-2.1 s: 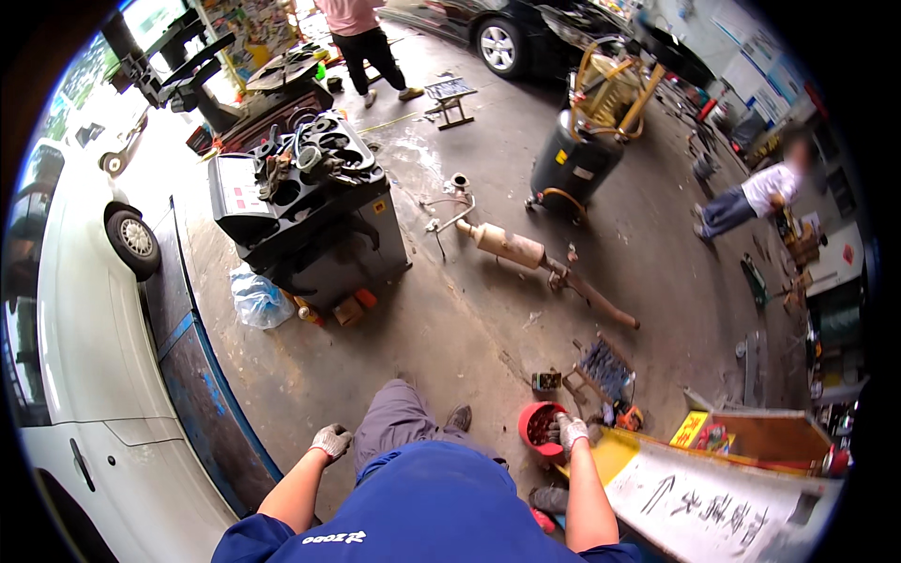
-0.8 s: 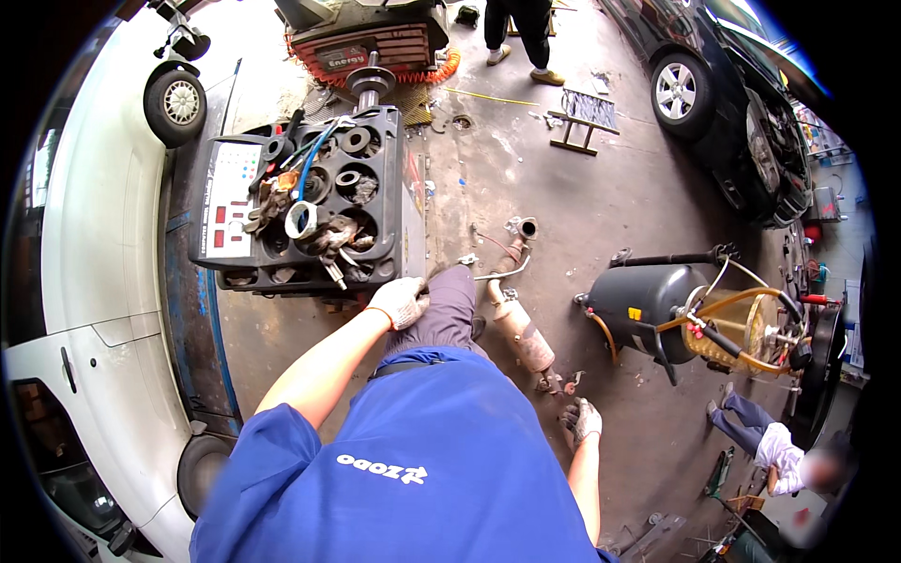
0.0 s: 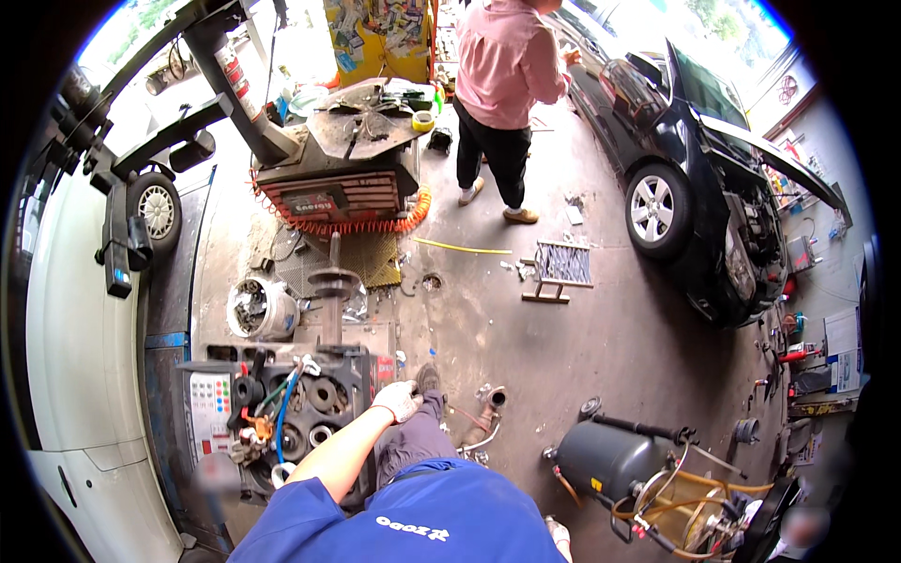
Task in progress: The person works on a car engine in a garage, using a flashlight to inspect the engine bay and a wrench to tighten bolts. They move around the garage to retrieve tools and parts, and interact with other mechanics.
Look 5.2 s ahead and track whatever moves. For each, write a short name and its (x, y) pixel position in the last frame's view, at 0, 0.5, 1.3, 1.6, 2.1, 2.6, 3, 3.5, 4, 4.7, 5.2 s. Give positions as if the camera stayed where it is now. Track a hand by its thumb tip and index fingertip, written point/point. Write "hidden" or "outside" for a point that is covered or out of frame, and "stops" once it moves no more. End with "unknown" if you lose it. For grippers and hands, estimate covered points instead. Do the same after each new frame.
green-handled metal scraper: hidden hidden hidden hidden hidden hidden hidden (664, 331) (724, 345) (780, 356) (782, 381)
metal ratchet wrench: (418, 388) (408, 340) (443, 237) (426, 164) hidden hidden hidden hidden hidden hidden hidden
left hand: (421, 397)/(415, 393) (409, 350)/(402, 351) (454, 236)/(445, 241) (433, 163)/(428, 167) (429, 93)/(431, 92) (416, 94)/(417, 94) (417, 99)/(415, 97) (658, 312)/(662, 311) (739, 339)/(732, 343) (785, 337)/(783, 336) (775, 313)/(770, 310)
right hand: (548, 517)/(543, 521) (557, 476)/(547, 483) (623, 314)/(615, 321) (603, 313)/(598, 320) (590, 317)/(591, 330) (570, 315)/(567, 325) (559, 336)/(553, 346) (661, 316)/(658, 309) (717, 341)/(707, 343) (777, 363)/(773, 363) (783, 380)/(781, 379)

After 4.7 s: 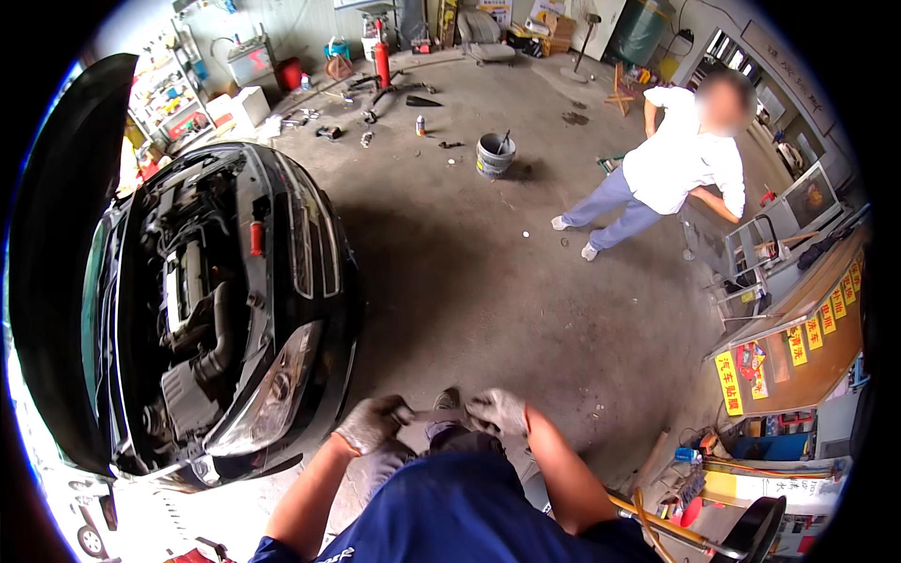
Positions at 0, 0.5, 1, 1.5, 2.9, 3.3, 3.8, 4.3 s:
green-handled metal scraper: (453, 415) (464, 221) (505, 133) (481, 129) (425, 102) (408, 97) (372, 98) (237, 141)
left hand: (409, 413)/(409, 421) (333, 262)/(329, 269) (353, 137)/(351, 140) (350, 180)/(343, 186) (428, 103)/(422, 107) (398, 106)/(397, 113) (379, 99)/(377, 104) (248, 178)/(245, 183)
right hand: (465, 407)/(467, 421) (460, 214)/(460, 225) (511, 124)/(505, 127) (478, 123)/(478, 125) (421, 98)/(420, 101) (406, 88)/(406, 92) (365, 92)/(365, 98) (239, 135)/(234, 139)

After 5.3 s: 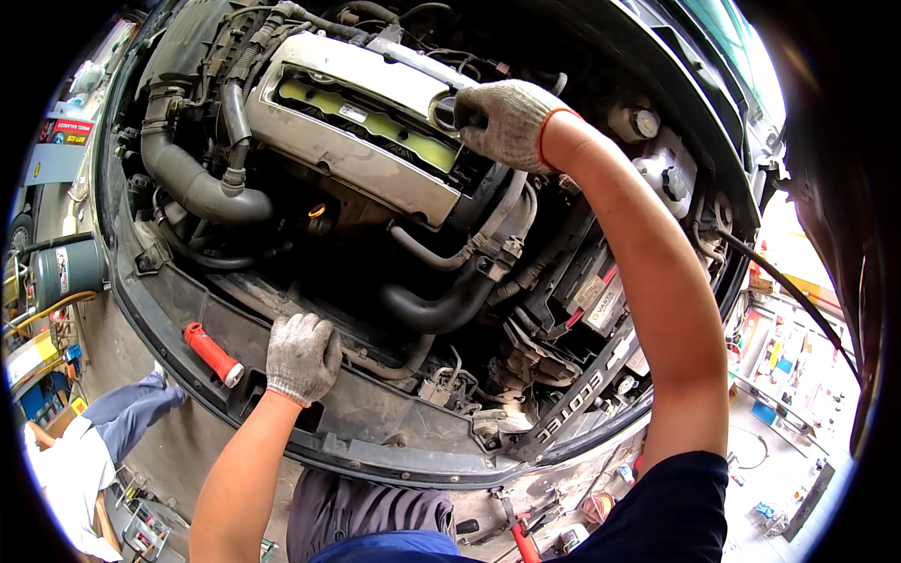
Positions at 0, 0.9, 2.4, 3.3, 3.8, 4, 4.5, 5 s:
red flashlight: (213, 353) (213, 353) (362, 241) (405, 278) (400, 292) (405, 289) (334, 325) (333, 332)
left hand: (336, 336)/(328, 336) (336, 341)/(331, 332) (350, 229)/(322, 202) (436, 303)/(386, 225) (433, 319)/(396, 242) (427, 320)/(404, 266) (354, 341)/(333, 298) (345, 345)/(332, 309)
right hand: (471, 132)/(465, 117) (442, 116)/(463, 109) (435, 127)/(451, 112) (434, 129)/(445, 117) (429, 127)/(452, 116) (436, 128)/(452, 115) (425, 135)/(451, 115) (444, 155)/(451, 129)

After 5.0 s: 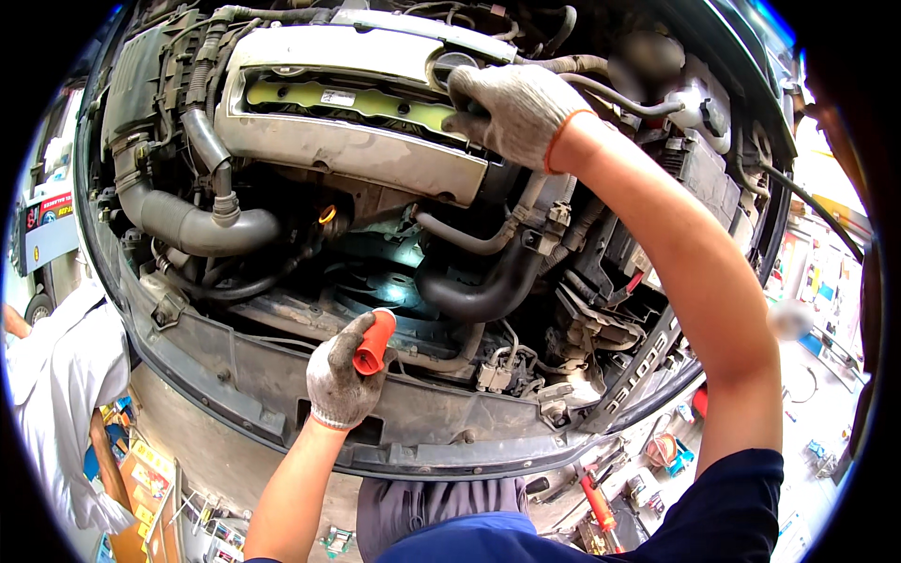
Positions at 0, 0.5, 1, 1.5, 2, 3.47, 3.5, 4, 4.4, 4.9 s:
right hand: (455, 120)/(455, 88) (453, 108)/(465, 80) (460, 118)/(464, 87) (428, 106)/(442, 78) (450, 87)/(458, 57) (406, 117)/(409, 94) (404, 119)/(407, 96) (510, 129)/(513, 110) (511, 136)/(505, 121) (514, 132)/(512, 120)

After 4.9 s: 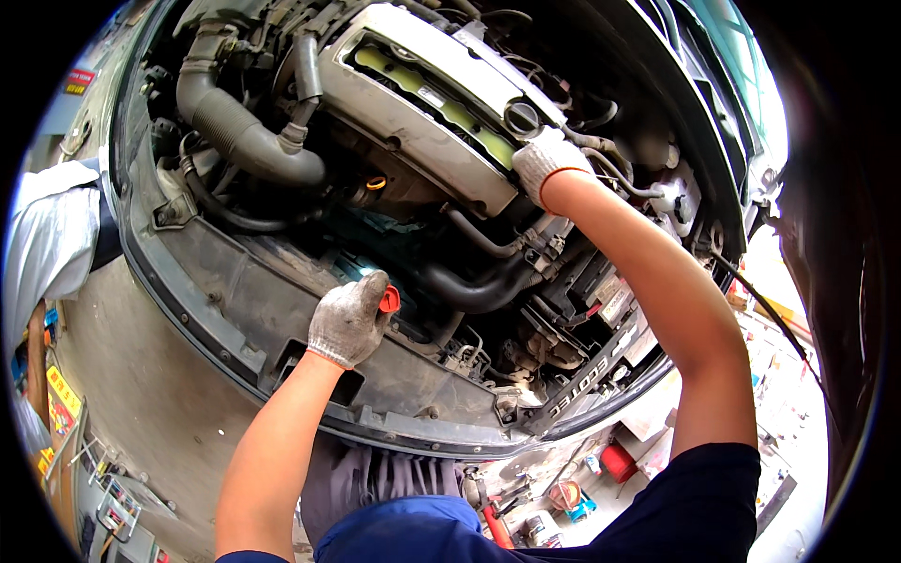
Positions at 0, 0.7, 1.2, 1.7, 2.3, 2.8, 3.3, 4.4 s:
red flashlight: (387, 298) (385, 295) (381, 295) (377, 285) (292, 471) (248, 508) (313, 544) (391, 376)
left hand: (384, 307)/(389, 273) (384, 305)/(387, 273) (389, 304)/(390, 273) (386, 297)/(384, 269) (295, 488)/(262, 469) (238, 524)/(224, 505) outside/(298, 558) (264, 520)/(264, 520)
right hand: (539, 175)/(540, 166) (554, 207)/(539, 198) (577, 255)/(566, 242) (429, 420)/(423, 403) (436, 412)/(449, 384) (379, 489)/(395, 462) (342, 556)/(311, 536) (399, 404)/(418, 384)

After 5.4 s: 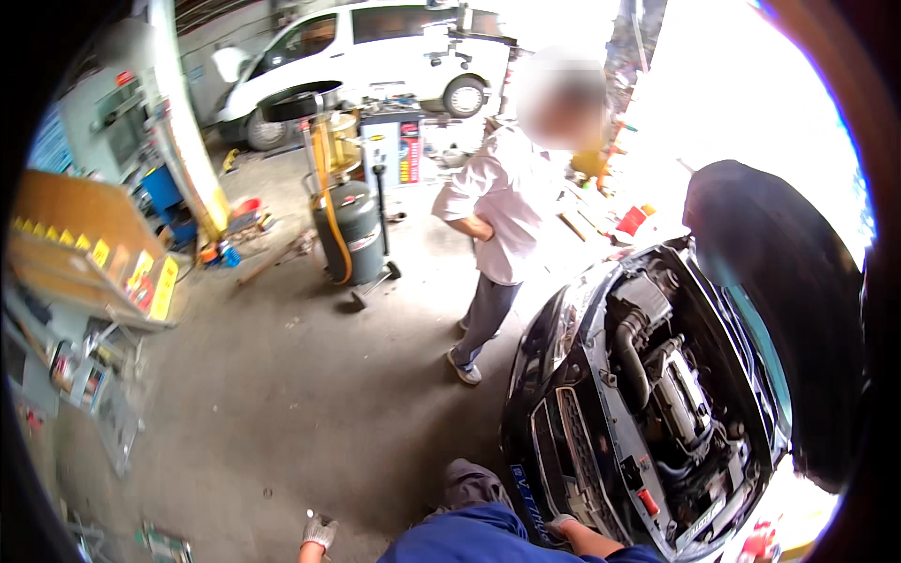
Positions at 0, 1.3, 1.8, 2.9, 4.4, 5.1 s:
left hand: (336, 524)/(327, 520) (227, 346)/(229, 352) (218, 277)/(218, 281) (232, 222)/(230, 228) unknown
right hand: (542, 527)/(552, 529) (365, 368)/(374, 375) (305, 227)/(311, 232) (307, 227)/(310, 233) (284, 128)/(286, 130) (255, 143)/(256, 145)

